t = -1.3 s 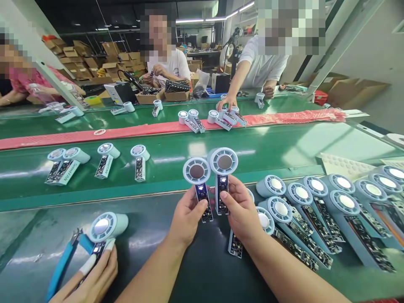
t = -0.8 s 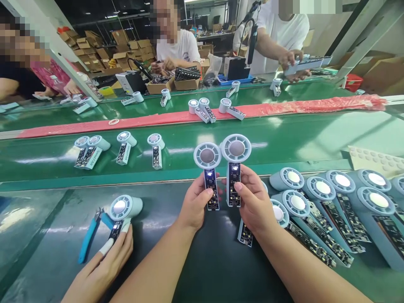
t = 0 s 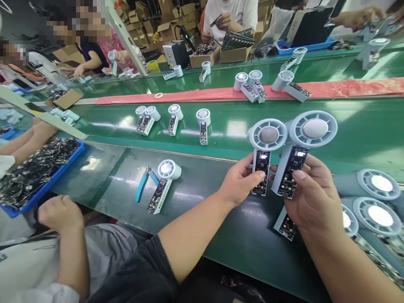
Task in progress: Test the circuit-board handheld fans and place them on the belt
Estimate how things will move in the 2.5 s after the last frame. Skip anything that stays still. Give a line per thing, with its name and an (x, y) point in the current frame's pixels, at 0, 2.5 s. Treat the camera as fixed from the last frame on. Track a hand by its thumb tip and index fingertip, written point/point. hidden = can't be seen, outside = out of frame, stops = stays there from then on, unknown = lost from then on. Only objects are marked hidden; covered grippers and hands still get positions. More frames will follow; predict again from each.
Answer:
left hand: (271, 174)/(271, 159) (278, 178)/(276, 163)

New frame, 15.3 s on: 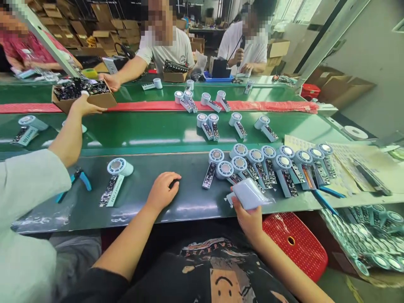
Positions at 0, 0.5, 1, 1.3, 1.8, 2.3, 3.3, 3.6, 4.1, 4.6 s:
light blue circuit-board fan: (247, 194) (247, 194) (250, 197) (252, 197) (238, 183) (234, 168) (231, 114) (230, 103) stops
pair of light blue circuit-board fans: (208, 125) (208, 125) (208, 125) (208, 125) (208, 125) (208, 125) (234, 115) (234, 114) (210, 140) (164, 191)
light blue circuit-board fan: (237, 125) (237, 125) (237, 125) (237, 125) (237, 125) (237, 125) (237, 125) (237, 125) (285, 95) (250, 96)
light blue circuit-board fan: (265, 128) (265, 128) (265, 128) (265, 128) (265, 128) (265, 128) (265, 128) (291, 95) (289, 101) (256, 94)
left hand: (176, 183)/(181, 180) (177, 183)/(181, 180) (178, 182)/(181, 180) (177, 182)/(181, 180) (176, 182)/(180, 180) (177, 181)/(180, 180) (230, 135)/(240, 133) (231, 132)/(235, 134) unknown
right hand: (232, 196)/(235, 190) (227, 202)/(228, 194) (234, 207)/(229, 198) (235, 207)/(230, 201) (236, 185)/(231, 183) (237, 173)/(230, 168) unknown

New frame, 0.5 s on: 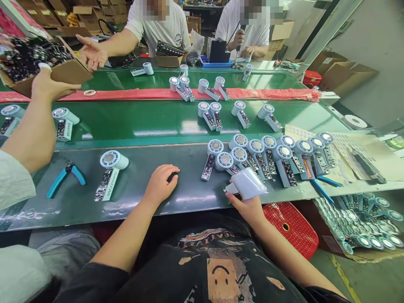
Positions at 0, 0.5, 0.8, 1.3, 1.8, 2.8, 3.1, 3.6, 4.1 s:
light blue circuit-board fan: (246, 184) (249, 187) (251, 188) (238, 174) (234, 158) (230, 102) (229, 91) stops
pair of light blue circuit-board fans: (210, 114) (210, 114) (210, 114) (210, 114) (210, 114) (234, 103) (235, 102) (209, 130) (161, 184)
light blue circuit-board fan: (241, 114) (241, 114) (241, 114) (241, 114) (241, 114) (241, 114) (241, 114) (292, 78) (258, 73)
light blue circuit-board fan: (269, 117) (269, 117) (269, 117) (269, 117) (269, 117) (269, 117) (297, 79) (295, 86) (264, 72)
left hand: (175, 175)/(179, 172) (176, 174)/(179, 172) (175, 174)/(179, 172) (175, 174)/(179, 172) (175, 174)/(178, 172) (230, 125)/(240, 123) (231, 121)/(234, 124) unknown
right hand: (226, 193)/(228, 185) (233, 198)/(229, 188) (235, 197)/(229, 192) (236, 176)/(231, 174) (238, 164)/(230, 159) unknown

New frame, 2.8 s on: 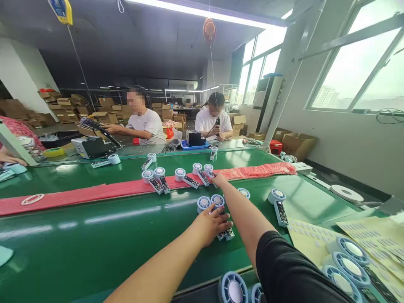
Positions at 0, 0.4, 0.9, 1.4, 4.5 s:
light blue circuit-board fan: (213, 191) (211, 174) (211, 174) (211, 174) hidden
pair of light blue circuit-board fans: (215, 215) (213, 216) outside hidden outside
light blue circuit-board fan: (244, 196) (244, 196) (250, 202) (222, 220) outside
light blue circuit-board fan: (278, 206) (281, 204) (268, 202) (231, 230) outside

